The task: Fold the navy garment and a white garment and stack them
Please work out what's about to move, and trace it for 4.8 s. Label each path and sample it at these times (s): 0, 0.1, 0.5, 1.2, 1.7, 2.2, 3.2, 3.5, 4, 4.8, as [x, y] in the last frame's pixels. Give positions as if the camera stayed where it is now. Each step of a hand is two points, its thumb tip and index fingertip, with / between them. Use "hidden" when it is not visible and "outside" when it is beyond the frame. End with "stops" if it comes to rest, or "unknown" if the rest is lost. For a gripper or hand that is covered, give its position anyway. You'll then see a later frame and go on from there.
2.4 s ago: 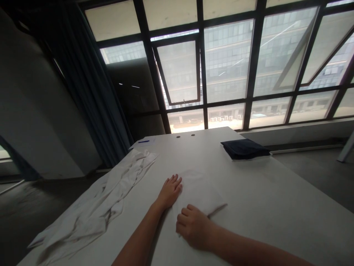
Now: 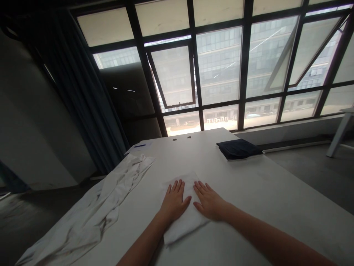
folded white garment: [187, 207] [187, 208] [195, 220] [194, 220] [188, 196] [188, 195] [187, 196] [187, 197] [189, 196] [201, 221]
left hand: [190, 198]/[186, 183] [191, 202]/[186, 184] [199, 239]/[196, 201] outside/[198, 222] [195, 216]/[195, 195] [190, 231]/[192, 219] [169, 223]/[172, 226] [169, 235]/[172, 229] [194, 220]/[193, 197] [192, 218]/[189, 202]
right hand: [194, 204]/[194, 188] [196, 210]/[195, 191] [206, 238]/[200, 224] [201, 196]/[200, 184] [195, 205]/[194, 191] [196, 217]/[190, 200] [199, 226]/[200, 222] [197, 222]/[200, 222] [197, 214]/[191, 197] [196, 211]/[194, 194]

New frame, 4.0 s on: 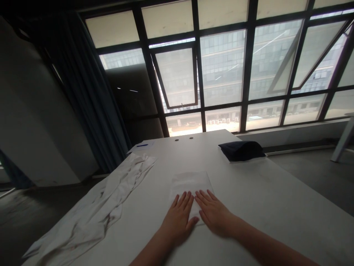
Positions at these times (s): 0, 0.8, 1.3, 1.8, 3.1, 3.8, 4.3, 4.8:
folded white garment: [192, 195] [204, 219] [205, 220] [202, 226] [194, 190] [199, 183] [203, 189] [233, 165]
left hand: [197, 218]/[195, 196] [194, 217]/[192, 201] [192, 206]/[196, 194] [196, 211]/[194, 193] [179, 209]/[183, 194] [180, 201]/[188, 194] [184, 204]/[191, 197] [185, 204]/[189, 196]
right hand: [199, 212]/[193, 197] [199, 210]/[197, 193] [209, 197]/[206, 183] [202, 216]/[195, 194] [203, 220]/[195, 201] [206, 206]/[198, 191] [209, 195]/[201, 191] [236, 149]/[233, 151]

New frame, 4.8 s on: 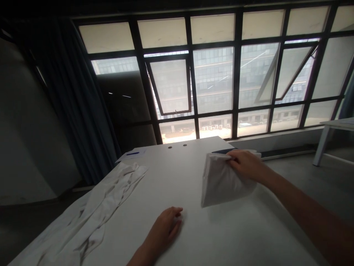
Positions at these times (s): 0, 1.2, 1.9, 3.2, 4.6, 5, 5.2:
folded white garment: [227, 177] [234, 155] [234, 157] stops
white long-sleeved shirt: [91, 218] [91, 218] [91, 218] [84, 228] [151, 216] [155, 211] [161, 204]
left hand: [179, 220]/[182, 211] [180, 220]/[185, 213] [180, 220]/[185, 217] [117, 209]/[110, 202] [200, 263]/[204, 260] [189, 242]/[193, 223] [175, 219]/[184, 212]
right hand: [229, 159]/[227, 161] [236, 165]/[234, 162] [233, 171]/[231, 164] [202, 215]/[203, 198] [204, 217]/[192, 208] [201, 228]/[189, 221] [204, 215]/[195, 208]

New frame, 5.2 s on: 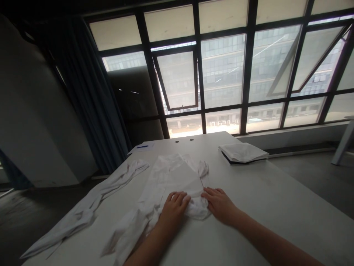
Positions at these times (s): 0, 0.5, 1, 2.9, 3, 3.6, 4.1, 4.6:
white long-sleeved shirt: [171, 188] [174, 187] [174, 185] [179, 199] [182, 201] [193, 204] [205, 217] [211, 228]
left hand: [183, 205]/[192, 200] [168, 202]/[177, 192] [165, 207]/[175, 197] [180, 215]/[181, 218] [178, 199]/[177, 206] [202, 249]/[206, 213] [196, 223]/[188, 231] [201, 239]/[198, 234]
right hand: [211, 204]/[201, 197] [210, 213]/[211, 216] [225, 188]/[226, 184] [213, 237]/[214, 229] [213, 249]/[211, 239] [211, 204]/[206, 199] [218, 212]/[220, 204] [210, 212]/[206, 203]

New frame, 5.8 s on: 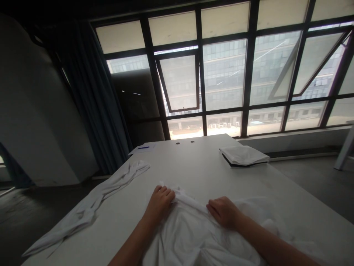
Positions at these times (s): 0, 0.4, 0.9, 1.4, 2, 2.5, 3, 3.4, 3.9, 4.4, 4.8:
white long-sleeved shirt: [202, 233] [203, 235] [205, 235] [212, 237] [212, 233] [212, 233] [216, 235] [214, 232] [213, 232] [212, 234] [208, 232]
left hand: [171, 200]/[173, 200] [172, 200]/[169, 210] [182, 204]/[184, 204] [210, 232]/[210, 233] [192, 217]/[196, 202] [192, 222]/[191, 212] [198, 229]/[212, 223] [189, 215]/[193, 205] [191, 221]/[194, 220] [191, 222]/[197, 218] [186, 210]/[189, 210]
right hand: [208, 206]/[212, 212] [210, 207]/[205, 203] [206, 209]/[203, 206] [204, 215]/[197, 209] [222, 186]/[223, 177] [216, 198]/[213, 198] unknown

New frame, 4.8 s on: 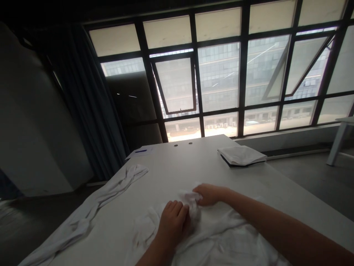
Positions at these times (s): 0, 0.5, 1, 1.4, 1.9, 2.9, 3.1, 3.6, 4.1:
white long-sleeved shirt: [210, 236] [209, 233] [212, 233] [209, 229] [210, 225] [208, 232] [206, 230] [210, 219] [215, 220]
left hand: [187, 215]/[190, 215] [188, 221]/[186, 204] [191, 227]/[184, 218] [185, 220]/[180, 202] [184, 218]/[178, 199] [181, 219]/[176, 205] [181, 210]/[176, 198] [185, 186]/[179, 180] [200, 186]/[198, 187]
right hand: [198, 200]/[197, 197] [201, 194]/[200, 187] [213, 205]/[220, 214] [214, 203]/[216, 206] [226, 184]/[228, 187] [237, 212]/[235, 199] [236, 208]/[233, 195] [226, 192]/[225, 182] [237, 185]/[241, 181]

